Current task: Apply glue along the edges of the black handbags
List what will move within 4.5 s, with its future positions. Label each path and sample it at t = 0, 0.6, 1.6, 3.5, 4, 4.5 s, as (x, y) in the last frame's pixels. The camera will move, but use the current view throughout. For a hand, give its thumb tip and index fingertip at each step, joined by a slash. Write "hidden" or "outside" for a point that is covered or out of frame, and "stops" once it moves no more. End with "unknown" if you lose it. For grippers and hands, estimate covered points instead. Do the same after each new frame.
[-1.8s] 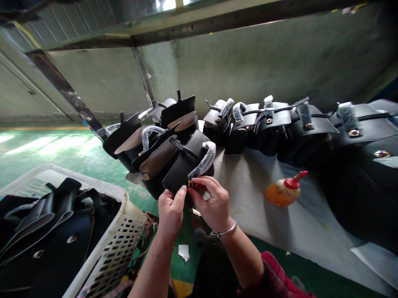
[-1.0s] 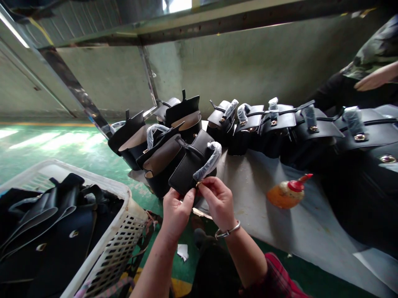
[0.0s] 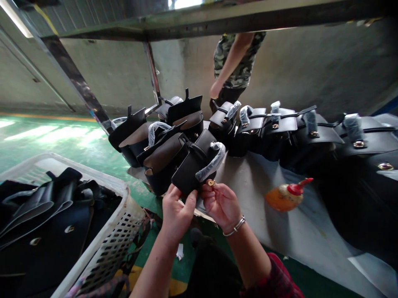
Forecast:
black handbag with wrapped handle: (198, 164) (200, 164) (197, 160) (194, 156) (194, 159) (207, 162)
small gold metal clasp: (211, 182) (202, 186) (194, 183) (189, 177) (188, 177) hidden
right hand: (212, 185)/(211, 184) (203, 185)/(204, 187) (197, 186)/(194, 181) (187, 180)/(187, 171) (184, 183)/(189, 178) (208, 179)/(205, 186)

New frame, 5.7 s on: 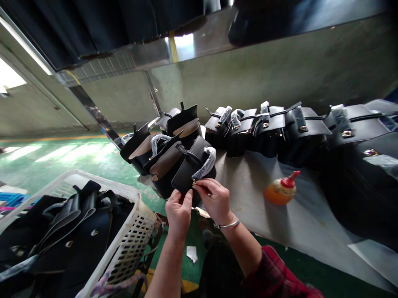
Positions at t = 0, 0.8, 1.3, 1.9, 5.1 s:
black handbag with wrapped handle: (194, 166) (197, 171) (190, 178) stops
small gold metal clasp: (194, 183) (197, 187) hidden hidden (122, 272)
left hand: (192, 190)/(193, 184) (195, 198)/(198, 202) (185, 211)/(187, 204) (130, 294)/(145, 261) (123, 274)/(129, 264)
right hand: (196, 184)/(194, 184) (198, 196)/(197, 194) (189, 221)/(190, 218) (151, 270)/(135, 276) (210, 292)/(204, 283)

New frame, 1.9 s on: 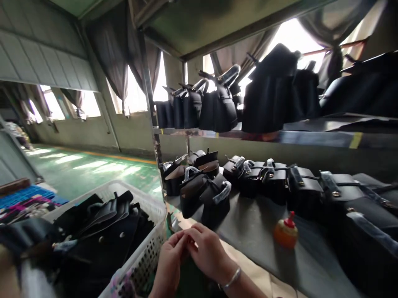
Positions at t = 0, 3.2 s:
left hand: (191, 235)/(192, 232) (172, 244)/(170, 245)
right hand: (192, 242)/(184, 240) outside

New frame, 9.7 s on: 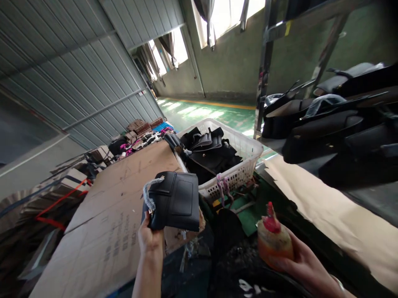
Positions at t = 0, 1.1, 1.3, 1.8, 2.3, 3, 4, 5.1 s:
glue bottle with red nozzle: (274, 242) (265, 247) (263, 245) (259, 221) (260, 206) (249, 196) (243, 188) (244, 194)
black handbag with open beige-lined edge: hidden (178, 208) (178, 207) (193, 202) (191, 207) (188, 212) (187, 209) (190, 207)
right hand: (273, 254)/(265, 223) (262, 262)/(259, 231) (258, 258)/(257, 228) (260, 235)/(260, 212) (260, 218)/(264, 202) (250, 203)/(254, 192) (245, 192)/(245, 184) (248, 197)/(246, 188)

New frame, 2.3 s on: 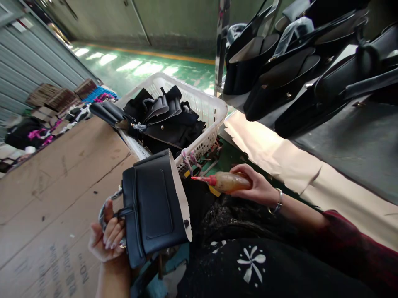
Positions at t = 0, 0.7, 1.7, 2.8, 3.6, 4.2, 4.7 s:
glue bottle with red nozzle: (229, 182) (217, 173) (210, 166) (212, 172) (213, 179) (210, 171) (213, 186)
black handbag with open beige-lined edge: (154, 207) (151, 215) (150, 211) (152, 208) (153, 207) stops
left hand: (97, 230)/(108, 201) (91, 234)/(104, 203) (95, 220)/(113, 190) (98, 218)/(117, 192) (98, 217)/(120, 194) (98, 217)/(118, 191) (101, 215)/(122, 192)
right hand: (231, 195)/(232, 176) (220, 181)/(222, 166) (212, 169)/(212, 160) (215, 174)/(213, 166) (217, 182)/(214, 173) (212, 176)/(213, 165) (217, 191)/(216, 180)

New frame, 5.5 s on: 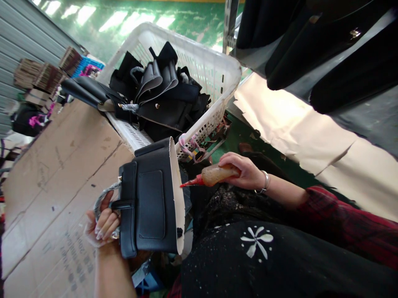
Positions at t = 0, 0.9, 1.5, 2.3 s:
glue bottle with red nozzle: (216, 175) (219, 175) (222, 204) (225, 210)
right hand: (220, 180)/(219, 168) (222, 181)/(222, 168) (227, 209)/(225, 195) (230, 213)/(228, 200)

